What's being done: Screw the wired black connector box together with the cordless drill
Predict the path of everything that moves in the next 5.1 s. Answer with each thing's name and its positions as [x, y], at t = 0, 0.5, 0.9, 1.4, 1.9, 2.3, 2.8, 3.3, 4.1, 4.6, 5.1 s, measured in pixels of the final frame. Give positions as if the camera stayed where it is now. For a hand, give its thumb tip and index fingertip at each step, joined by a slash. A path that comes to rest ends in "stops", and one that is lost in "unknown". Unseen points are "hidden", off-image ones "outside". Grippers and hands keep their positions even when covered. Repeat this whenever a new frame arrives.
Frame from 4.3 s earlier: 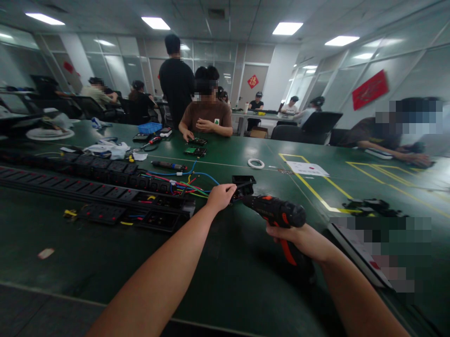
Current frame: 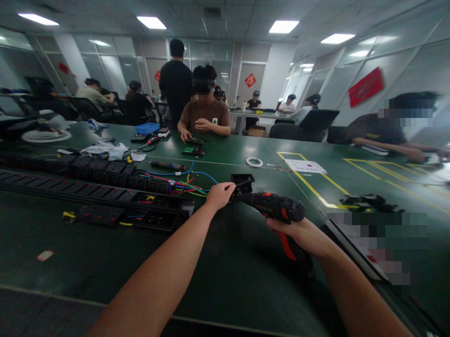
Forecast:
right hand: [267, 221]/[265, 218] [270, 228]/[265, 221] [273, 220]/[260, 205] [271, 221]/[262, 213] [270, 218]/[265, 214] [270, 217]/[268, 220] [269, 218]/[270, 223] [269, 219]/[272, 225] [270, 219]/[267, 218] stops

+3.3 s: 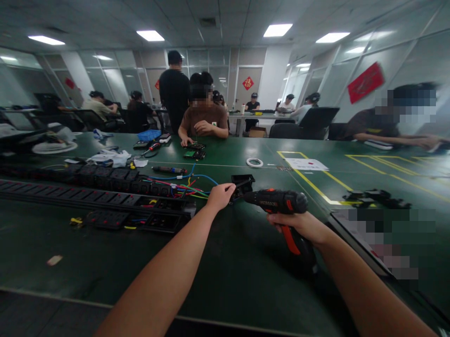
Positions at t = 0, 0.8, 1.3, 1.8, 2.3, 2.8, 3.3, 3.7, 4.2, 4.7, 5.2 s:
right hand: [268, 218]/[272, 223] [270, 217]/[267, 217] [270, 216]/[267, 220] [269, 216]/[267, 218] [267, 218]/[268, 220] [267, 218]/[269, 221] [267, 218]/[272, 223] [267, 218]/[270, 221] [270, 219]/[262, 219] [269, 221]/[260, 217] [268, 219]/[266, 222]

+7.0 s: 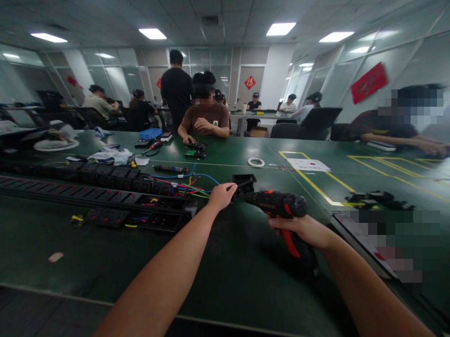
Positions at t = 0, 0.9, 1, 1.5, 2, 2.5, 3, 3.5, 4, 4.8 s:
right hand: [270, 222]/[273, 226] [270, 219]/[270, 222] [271, 219]/[269, 219] [271, 221]/[272, 224] [270, 220]/[273, 223] [270, 221]/[271, 221] [269, 221]/[273, 222] [269, 221]/[263, 215] [270, 219]/[266, 215] [269, 220]/[272, 222]

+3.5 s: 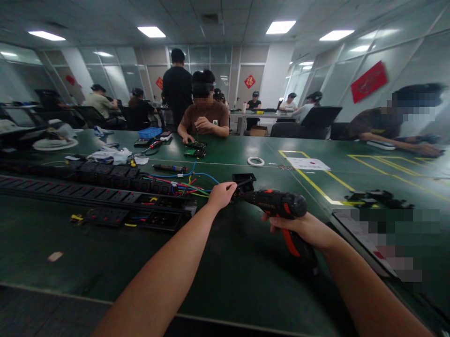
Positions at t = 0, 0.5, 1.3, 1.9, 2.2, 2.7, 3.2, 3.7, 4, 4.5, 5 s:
right hand: [269, 220]/[263, 213] [270, 217]/[266, 214] [269, 219]/[272, 221] [269, 220]/[271, 221] [269, 220]/[273, 223] [269, 220]/[276, 226] [269, 220]/[269, 221] [268, 220]/[268, 220] [268, 219]/[271, 223] stops

